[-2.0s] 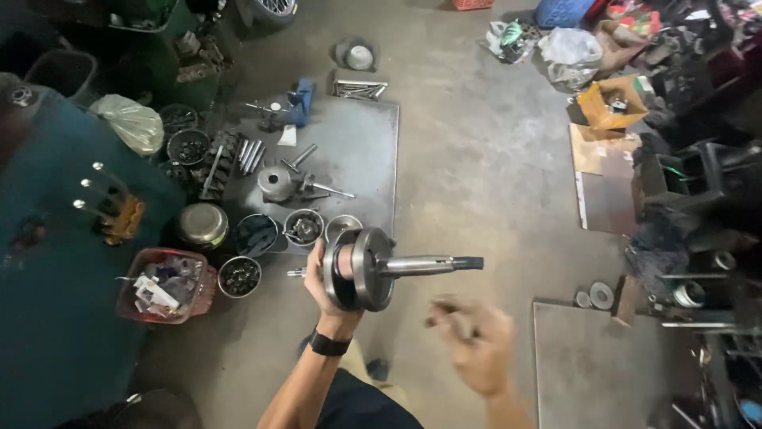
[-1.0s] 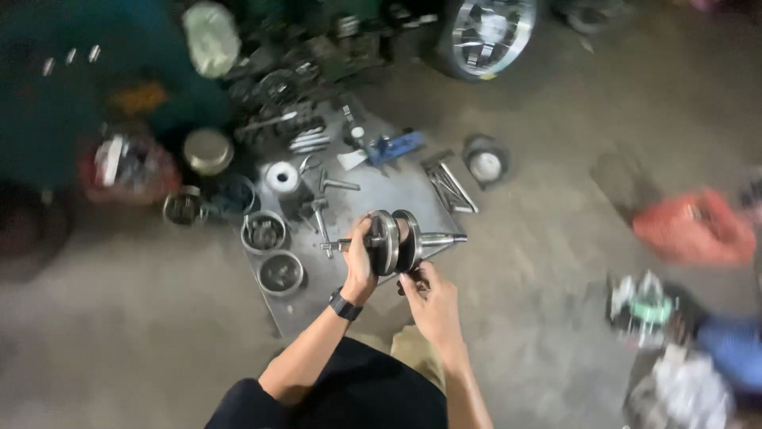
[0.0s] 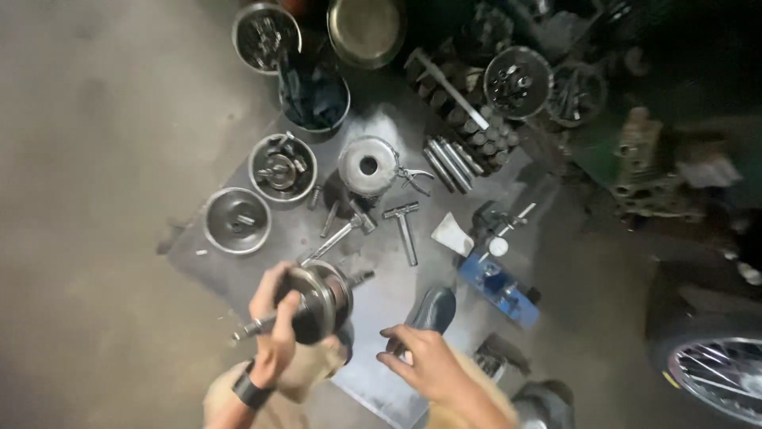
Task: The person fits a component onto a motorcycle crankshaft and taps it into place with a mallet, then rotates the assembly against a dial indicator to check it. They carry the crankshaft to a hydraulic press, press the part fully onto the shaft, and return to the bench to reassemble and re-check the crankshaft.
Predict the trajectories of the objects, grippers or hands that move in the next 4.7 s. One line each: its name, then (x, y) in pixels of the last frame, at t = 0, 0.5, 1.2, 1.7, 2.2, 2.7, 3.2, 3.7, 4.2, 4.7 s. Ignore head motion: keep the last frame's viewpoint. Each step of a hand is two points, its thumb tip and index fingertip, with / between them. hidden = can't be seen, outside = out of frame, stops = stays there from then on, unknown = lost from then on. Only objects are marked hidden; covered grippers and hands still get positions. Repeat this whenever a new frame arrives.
steel crankshaft with connecting rod: (312, 303) (333, 198) (351, 175) (353, 187) stops
large metal mallet: (339, 235) (339, 235) (339, 235) (339, 235) (329, 255) (355, 284) (409, 281) (400, 251) (431, 237) (409, 200)
steel punch rod: (330, 218) (330, 218) (312, 239) (305, 249) (299, 258) (345, 185) (363, 172) (365, 179) (361, 174) (364, 172)
left hand: (291, 297)/(290, 269) (328, 187)/(321, 170) (357, 165)/(341, 152) (316, 249)/(304, 243) (311, 266)/(313, 255) (367, 177)/(362, 166) (376, 173)/(370, 163) (375, 183)/(372, 169) (370, 181)/(366, 167) (366, 180)/(368, 171)
right hand: (380, 360)/(385, 337) (394, 282)/(389, 265) (383, 255)/(379, 232) (370, 251)/(375, 250) (326, 253)/(330, 259) (367, 284)/(378, 287) (429, 282)/(422, 289) (443, 238)/(434, 234) (436, 218)/(433, 227) (397, 208)/(401, 221)

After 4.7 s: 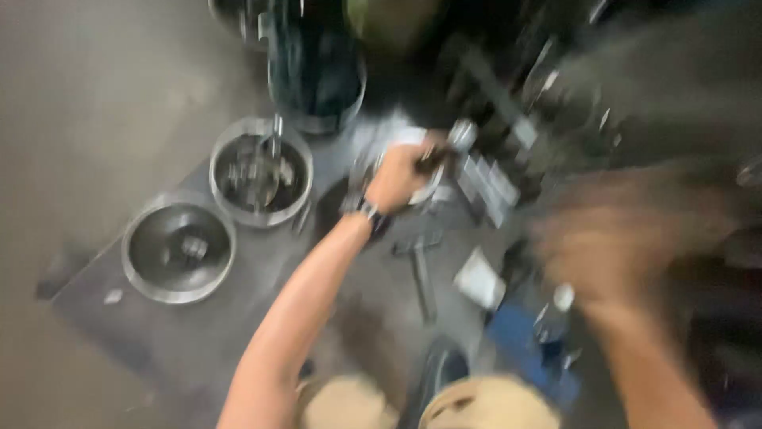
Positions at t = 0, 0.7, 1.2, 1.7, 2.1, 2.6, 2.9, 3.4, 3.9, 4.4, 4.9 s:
steel crankshaft with connecting rod: (413, 164) (413, 164) (413, 164) (413, 164) (413, 164) (413, 164) (413, 164) (414, 168) (350, 248) (383, 279) (404, 304)
large metal mallet: (643, 143) (549, 254) (528, 160) (522, 189) (517, 210) (405, 292) (384, 290) (394, 397) stops
steel punch rod: (452, 143) (433, 139) (436, 141) (449, 150) (430, 143) (350, 219) (328, 283) (342, 269) stops
left hand: (439, 163)/(446, 149) (448, 165)/(439, 150) (445, 169)/(442, 152) (445, 168)/(446, 148) (440, 157)/(432, 144) (383, 220)/(376, 197) (335, 287)/(319, 283) (433, 148)/(408, 135) (285, 255)/(302, 219) (320, 283)/(342, 253) (361, 353)/(373, 299)
right hand: (505, 199)/(498, 223) (548, 272)/(517, 275) (508, 177)/(505, 205) (478, 204)/(478, 235) (518, 248)/(520, 272) (389, 300)/(396, 295) (374, 303)/(382, 286) (393, 307)/(391, 290) (403, 314)/(397, 292) (394, 328)/(387, 310) (389, 332)/(383, 311)

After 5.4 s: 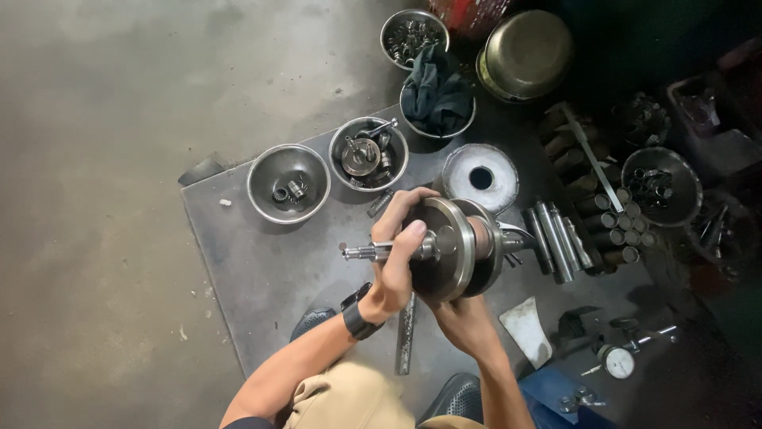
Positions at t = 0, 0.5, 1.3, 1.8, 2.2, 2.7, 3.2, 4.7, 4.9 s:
steel crankshaft with connecting rod: (452, 248) (454, 260) (420, 252) (406, 244) (449, 259) outside outside outside outside
left hand: (415, 230)/(433, 199) (435, 252)/(437, 203) (378, 212)/(422, 203) (354, 214)/(390, 195) (414, 228)/(445, 218) outside (605, 368)/(594, 369) (559, 421)/(556, 388) (562, 423)/(557, 390)
right hand: (419, 289)/(419, 269) (448, 290)/(448, 271) (413, 309)/(415, 286) (399, 313)/(413, 256) (452, 394)/(492, 298) outside outside outside outside

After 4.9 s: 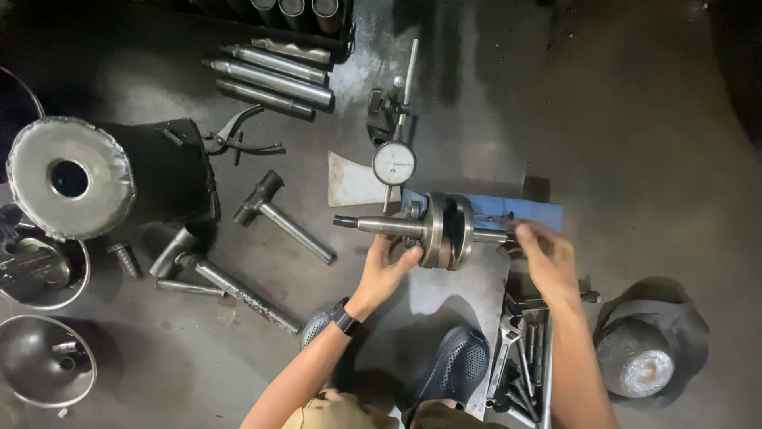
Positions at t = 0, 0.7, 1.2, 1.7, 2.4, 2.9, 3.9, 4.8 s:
left hand: (419, 253)/(405, 214) (415, 255)/(401, 218) (415, 254)/(403, 219) (405, 249)/(403, 226) (384, 221)/(394, 215) (408, 241)/(404, 220) (414, 249)/(410, 227) (409, 248)/(404, 223)
right hand: (520, 228)/(518, 226) (491, 252)/(491, 233) (496, 237)/(489, 242) (496, 261)/(502, 210) (486, 220)/(481, 233) (482, 240)/(487, 227) (503, 220)/(502, 229) (483, 235)/(479, 232)

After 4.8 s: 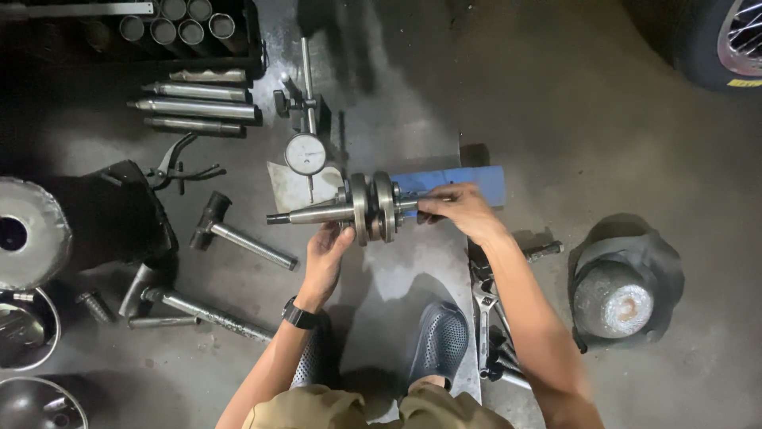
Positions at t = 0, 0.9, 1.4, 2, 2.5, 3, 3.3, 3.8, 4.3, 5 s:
steel crankshaft with connecting rod: (371, 207) (414, 231) (416, 237) (415, 238) (418, 239) (408, 240) (416, 250) (407, 241) (415, 247) (433, 301)
left hand: (350, 232)/(348, 210) (321, 157)/(304, 100) (328, 153)/(305, 100) (326, 152)/(304, 99) (325, 153)/(303, 99) (321, 154)/(302, 100) (321, 156)/(303, 102) (325, 255)/(323, 240) (368, 280)/(366, 271) (340, 257)/(384, 243)
right hand: (422, 205)/(420, 204) (472, 215)/(473, 221) (466, 230)/(461, 232) (462, 229)/(460, 228) (477, 217)/(490, 221) (455, 246)/(448, 220) (470, 229)/(475, 234) (454, 247)/(440, 220) (465, 254)/(457, 231) (526, 316)/(480, 304)

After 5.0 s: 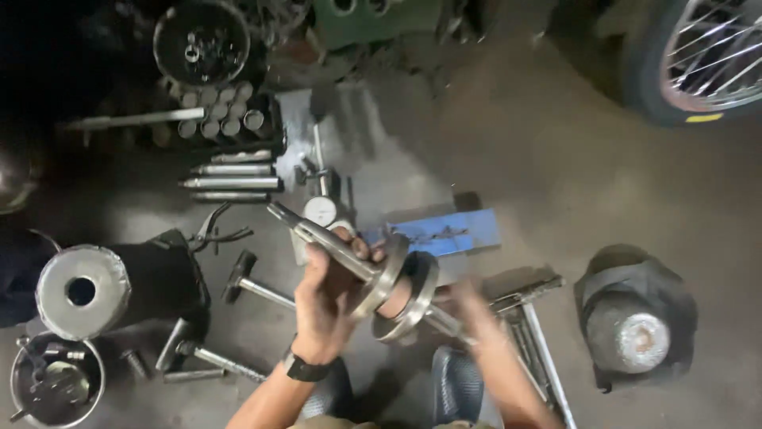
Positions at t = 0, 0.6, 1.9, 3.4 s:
steel crankshaft with connecting rod: (395, 290) (574, 259) (614, 283) (378, 240)
left hand: (309, 246)/(348, 239) (609, 223)/(591, 223) (470, 276)/(471, 260) (340, 256)/(340, 252)
right hand: (482, 302)/(445, 300) (565, 301)/(575, 250) (590, 310)/(632, 274) (409, 242)/(403, 224)

